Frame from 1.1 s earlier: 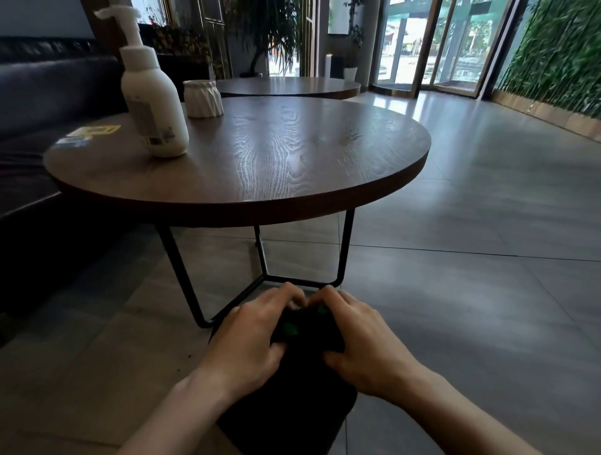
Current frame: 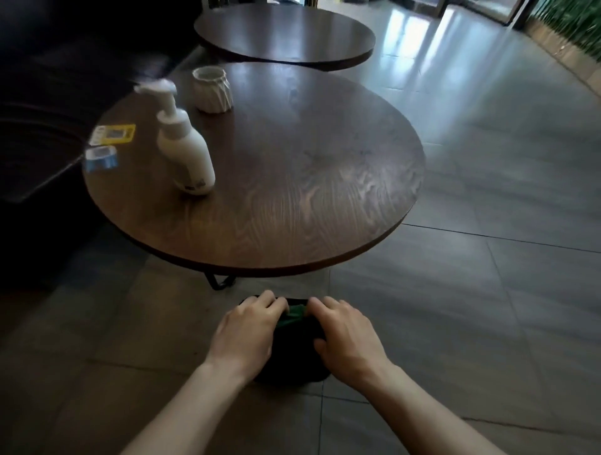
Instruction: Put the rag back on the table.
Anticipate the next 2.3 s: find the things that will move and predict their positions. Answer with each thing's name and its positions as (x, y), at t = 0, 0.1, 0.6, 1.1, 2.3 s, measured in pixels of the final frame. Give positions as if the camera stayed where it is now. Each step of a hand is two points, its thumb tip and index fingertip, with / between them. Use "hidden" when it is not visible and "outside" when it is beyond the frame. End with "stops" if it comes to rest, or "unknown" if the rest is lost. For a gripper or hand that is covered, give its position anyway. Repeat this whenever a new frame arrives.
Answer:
dark green rag: (298, 326) (297, 321) outside hidden (402, 4)
left hand: (267, 324)/(288, 305) (264, 317)/(287, 298) outside unknown
right hand: (317, 335)/(307, 310) (321, 331)/(308, 303) (384, 60)/outside unknown

